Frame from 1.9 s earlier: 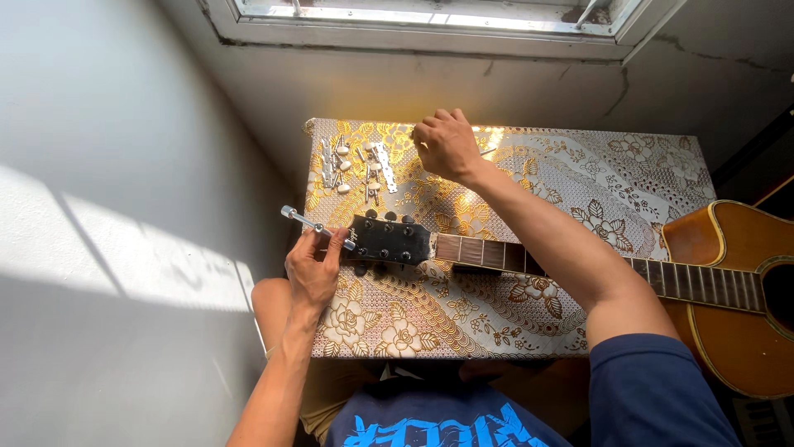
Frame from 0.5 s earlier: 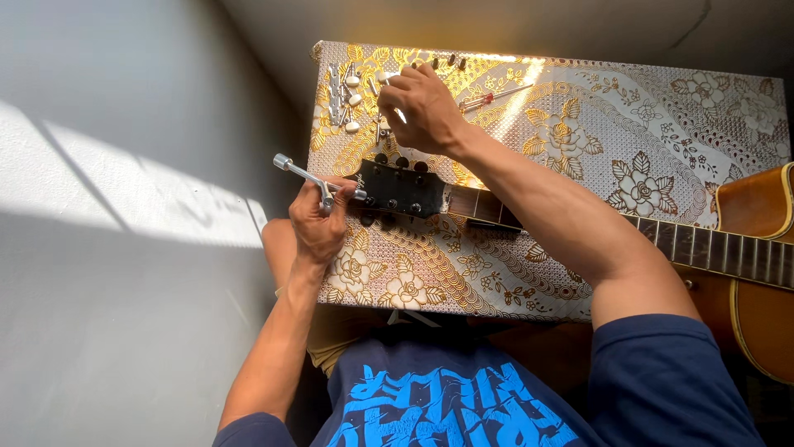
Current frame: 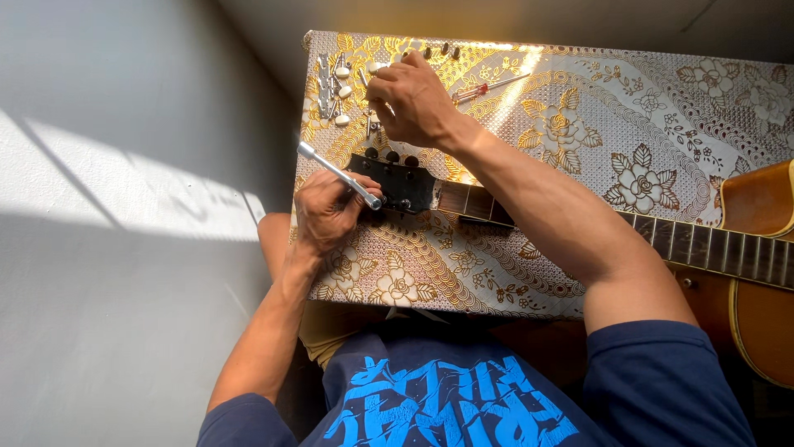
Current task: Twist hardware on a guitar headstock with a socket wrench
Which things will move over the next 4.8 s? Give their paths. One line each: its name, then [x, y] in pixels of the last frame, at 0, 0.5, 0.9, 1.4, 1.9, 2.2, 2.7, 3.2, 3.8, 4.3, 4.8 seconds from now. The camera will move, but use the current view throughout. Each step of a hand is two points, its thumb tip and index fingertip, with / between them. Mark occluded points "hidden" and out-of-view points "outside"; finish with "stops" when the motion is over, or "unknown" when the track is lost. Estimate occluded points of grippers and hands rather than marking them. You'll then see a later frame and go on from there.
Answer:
silver Y-shaped socket wrench: [341, 175] [356, 181] [361, 184] [360, 182] [362, 215] [364, 217] [366, 216] [365, 219] [364, 220] [366, 217] [360, 171]
acoustic guitar: [667, 238] [667, 238] [667, 238] [667, 238] [747, 255] [737, 254] [749, 249] [760, 204] [768, 214] [773, 220] [673, 265]
left hand: [370, 187]/[377, 194] [378, 191]/[383, 195] [380, 195]/[386, 194] [385, 200]/[387, 192] [374, 192]/[376, 197] [378, 193]/[373, 199] [372, 190]/[379, 203] [390, 195]/[389, 201] [383, 198]/[381, 201] stops
right hand: [380, 100]/[382, 111] [375, 110]/[378, 119] [374, 113]/[379, 124] [345, 133]/[368, 143] [347, 195]/[370, 174] [357, 195]/[370, 175] [360, 190]/[366, 176] [355, 194]/[363, 180] [352, 195]/[364, 180] [357, 190]/[373, 174] [345, 171]/[362, 146]

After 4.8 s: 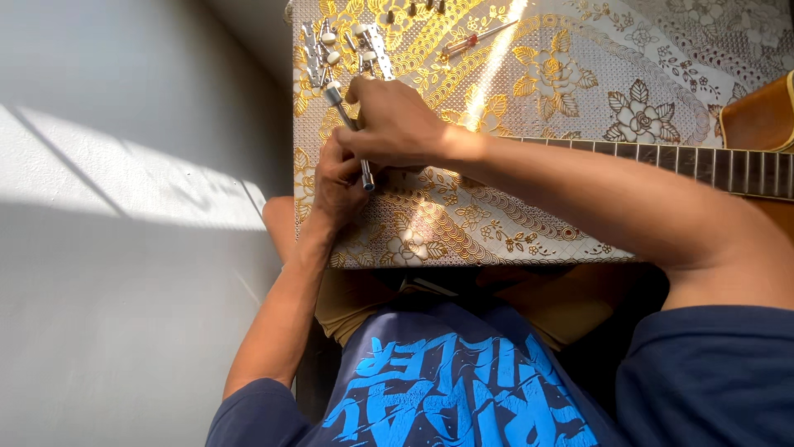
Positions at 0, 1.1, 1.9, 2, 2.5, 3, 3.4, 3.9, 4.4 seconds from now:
silver Y-shaped socket wrench: [354, 132] [361, 170] [354, 161] [359, 165] [361, 180] [358, 174] [370, 168] [346, 148] [313, 138]
acoustic guitar: [676, 161] [624, 156] [641, 166] [642, 163] [626, 158] [628, 160] [637, 163] [654, 163] [653, 157]
left hand: [377, 160]/[376, 167] [374, 165]/[369, 179] [376, 161]/[363, 168] [373, 161]/[366, 176] [369, 170]/[368, 175] [375, 162]/[372, 172] [384, 167]/[389, 177] [378, 159]/[384, 163] [363, 175]/[349, 194]
right hand: [339, 130]/[353, 105] [315, 80]/[346, 119] [320, 80]/[339, 127] [322, 78]/[322, 111] [308, 85]/[337, 119] [306, 92]/[341, 121] [291, 129]/[330, 143] [289, 119]/[308, 147] [357, 164]/[354, 153]

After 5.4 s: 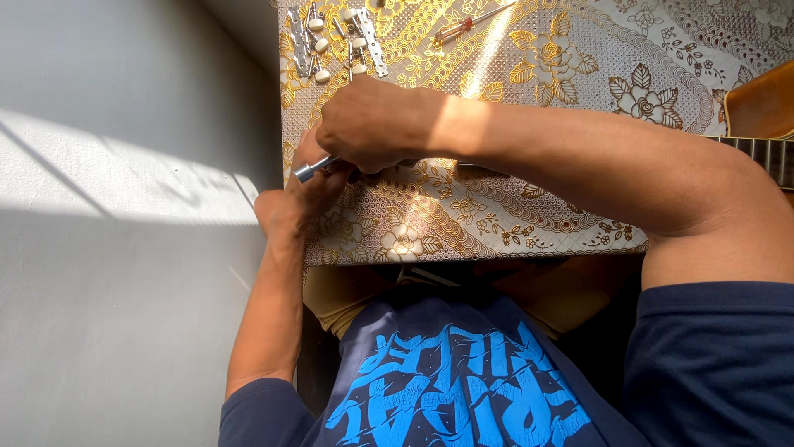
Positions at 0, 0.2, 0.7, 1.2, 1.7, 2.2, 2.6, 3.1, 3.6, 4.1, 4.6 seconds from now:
silver Y-shaped socket wrench: [325, 163] [337, 172] [334, 172] [348, 120] [347, 143] [353, 140] [359, 139] [353, 144] [350, 152] [352, 141] [349, 144]
acoustic guitar: [742, 149] [760, 108] [704, 145] [654, 156] [670, 149] [662, 150] [669, 152] [680, 146] [696, 151] [762, 149] [761, 133]
left hand: [350, 151]/[346, 154] [363, 146]/[358, 153] [358, 152]/[356, 122] [360, 155]/[358, 151] [372, 156]/[373, 154] [376, 157]/[366, 146] [375, 156]/[370, 152] [372, 155]/[366, 144] [375, 158]/[367, 158] [372, 154]/[369, 151] [376, 151]/[368, 143]
right hand: [355, 143]/[360, 142] [331, 154]/[369, 145] [358, 163]/[350, 153] [306, 204]/[323, 169] [372, 142]/[353, 147] [327, 100]/[303, 84] [306, 119]/[276, 109] [376, 125]/[356, 122] [354, 169]/[364, 149] [354, 152]/[368, 147] [355, 158]/[365, 149]

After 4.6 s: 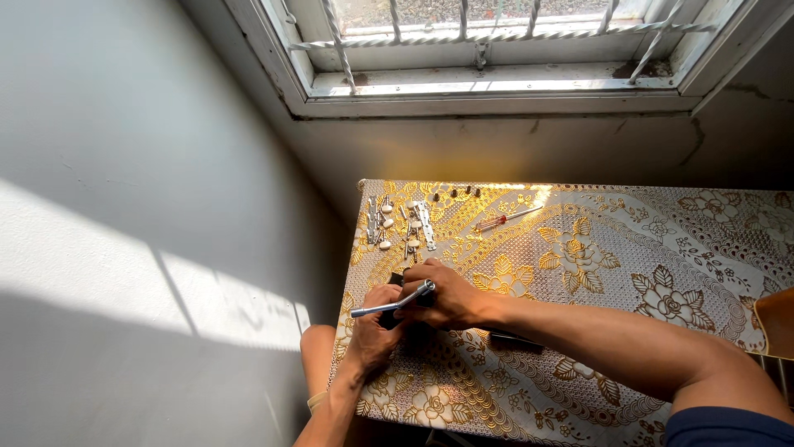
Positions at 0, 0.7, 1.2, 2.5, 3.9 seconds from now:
acoustic guitar: [772, 360] [761, 362] [754, 369] [734, 359] [741, 367]

